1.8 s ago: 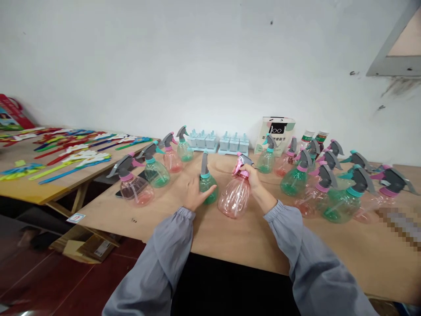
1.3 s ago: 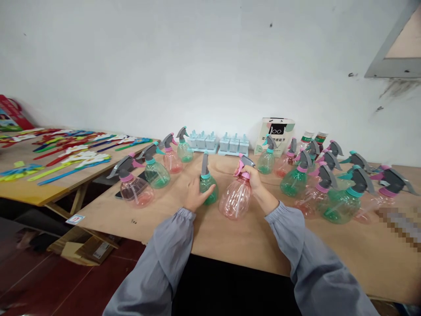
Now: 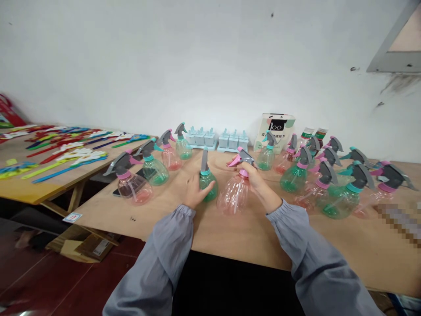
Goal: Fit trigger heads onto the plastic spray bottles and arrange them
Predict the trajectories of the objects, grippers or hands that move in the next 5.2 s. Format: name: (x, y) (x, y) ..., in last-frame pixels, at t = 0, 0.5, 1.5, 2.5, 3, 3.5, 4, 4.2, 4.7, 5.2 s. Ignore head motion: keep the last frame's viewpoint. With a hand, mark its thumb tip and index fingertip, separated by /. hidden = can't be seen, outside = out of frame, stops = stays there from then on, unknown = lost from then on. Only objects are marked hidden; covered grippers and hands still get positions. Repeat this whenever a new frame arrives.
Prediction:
pink spray bottle: (235, 189) (245, 177) (273, 168) stops
green spray bottle: (207, 182) (207, 182) (207, 182) (230, 190) (238, 194) (234, 196) (235, 199) (236, 198) (236, 198) (237, 202)
pink spray bottle: (134, 183) (134, 183) (134, 183) (132, 184) (199, 178) (207, 174) stops
left hand: (212, 181)/(205, 169) (213, 181)/(205, 170) (213, 181)/(206, 170) (132, 178)/(106, 174) (208, 180)/(196, 171) (215, 175)/(206, 165) stops
right hand: (237, 165)/(233, 161) (249, 154)/(250, 152) (265, 163)/(285, 156) (227, 175)/(224, 164) (235, 174)/(230, 166) (239, 173)/(233, 169) (236, 176)/(226, 172) (239, 175)/(228, 169) (240, 174)/(231, 170) (235, 177)/(227, 177)

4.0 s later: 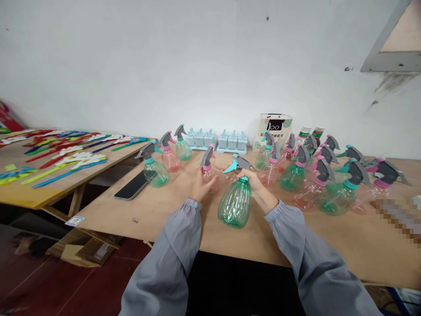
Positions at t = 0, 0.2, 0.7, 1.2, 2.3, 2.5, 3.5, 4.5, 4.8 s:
green spray bottle: (236, 198) (237, 197) (237, 197) (238, 201) (279, 185) stops
pink spray bottle: (209, 175) (208, 175) (209, 175) (208, 175) (211, 175) (214, 176) (227, 179) (224, 190) (224, 189)
green spray bottle: (155, 169) (155, 169) (155, 169) (155, 169) (155, 169) (155, 169) (182, 167) (200, 173) (205, 176)
left hand: (216, 176)/(207, 166) (216, 176)/(207, 165) (216, 176)/(208, 166) (216, 176)/(207, 166) (217, 177)/(209, 166) (216, 178)/(213, 167) (185, 171)/(171, 163) unknown

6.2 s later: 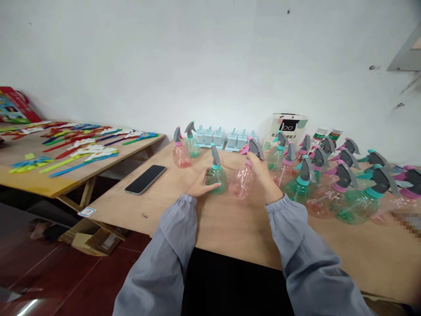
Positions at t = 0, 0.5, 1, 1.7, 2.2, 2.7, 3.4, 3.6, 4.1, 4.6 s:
pink spray bottle: (244, 176) (251, 170) (260, 157) (261, 151) stops
green spray bottle: (216, 175) (216, 175) (217, 176) (223, 177) (237, 184) (238, 184) (233, 187) (235, 187) (233, 184) (233, 181)
pink spray bottle: (181, 152) (181, 152) (181, 152) (181, 152) (179, 148) (188, 159) (202, 177) stops
left hand: (222, 184)/(217, 170) (221, 184)/(217, 169) (222, 185)/(217, 171) (231, 188)/(221, 172) (191, 153)/(176, 147) unknown
right hand: (245, 153)/(243, 150) (241, 168)/(253, 158) (251, 158)/(267, 152) (224, 174)/(226, 152) (230, 170)/(225, 159) (235, 161)/(227, 152) (234, 162)/(227, 158) (236, 162)/(229, 158) (240, 160)/(236, 156) (240, 160)/(237, 156)

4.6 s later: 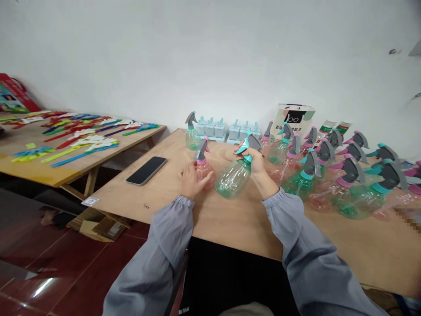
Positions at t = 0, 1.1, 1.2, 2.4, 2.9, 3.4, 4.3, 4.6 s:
green spray bottle: (235, 174) (260, 162) stops
pink spray bottle: (204, 169) (203, 170) (204, 169) (231, 179) (232, 176) (239, 175) (231, 182) (231, 183)
green spray bottle: (192, 135) (192, 135) (192, 135) (192, 135) (193, 149) (194, 163) (198, 172) (199, 173)
left hand: (210, 173)/(198, 163) (210, 173)/(199, 162) (210, 173)/(199, 162) (211, 161)/(207, 155) unknown
right hand: (242, 152)/(239, 148) (258, 145)/(267, 132) (259, 144)/(270, 132) (222, 160)/(226, 145) (223, 165)/(225, 155) (238, 147)/(234, 146) (237, 158)/(236, 156) (237, 159)/(235, 156)

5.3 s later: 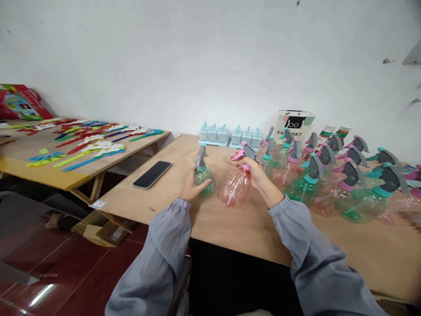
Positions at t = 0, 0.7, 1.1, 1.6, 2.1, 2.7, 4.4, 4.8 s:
pink spray bottle: (235, 183) (264, 186) (263, 185) (262, 186) (262, 187) (262, 186) (258, 188) (249, 189)
green spray bottle: (203, 176) (205, 176) (206, 178) (216, 190) (211, 196) (209, 192) hidden (200, 141)
left hand: (211, 179)/(203, 168) (211, 179)/(204, 166) (216, 169)/(212, 152) (208, 163)/(211, 167) (203, 171)/(207, 168) (199, 168)/(202, 165) unknown
right hand: (239, 160)/(238, 155) (260, 170)/(263, 163) (260, 177)/(260, 173) (259, 177)/(259, 175) (259, 178)/(258, 176) (259, 178)/(259, 176) (254, 183)/(256, 179) (241, 195)/(250, 179)

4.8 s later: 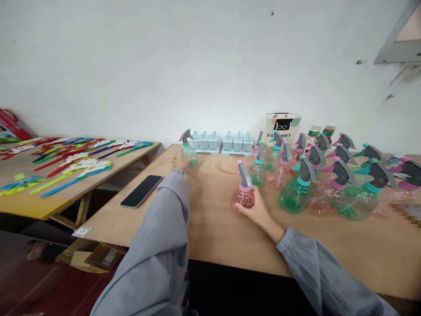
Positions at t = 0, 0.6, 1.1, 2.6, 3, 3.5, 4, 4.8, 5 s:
green spray bottle: (257, 170) (257, 170) (256, 170) (245, 181) (245, 182) (245, 182) (245, 183) (240, 186) (232, 189)
pink spray bottle: (243, 197) (226, 195) (219, 205) (214, 206) (213, 201) (179, 184) (174, 171) (174, 162) (174, 162)
left hand: (195, 149)/(188, 149) (237, 182)/(233, 169) (212, 173)/(218, 173) (198, 167)/(206, 175) (195, 166)/(203, 174) (186, 161)/(183, 162) (182, 165)/(168, 161) (209, 175)/(194, 161) (242, 187)/(228, 163)
right hand: (236, 204)/(244, 185) (216, 213)/(225, 184) (249, 171)/(265, 162) (240, 188)/(251, 173) (240, 188)/(251, 173) (240, 189)/(250, 174) (240, 189)/(250, 175) (235, 193)/(245, 177) (226, 204)/(236, 183)

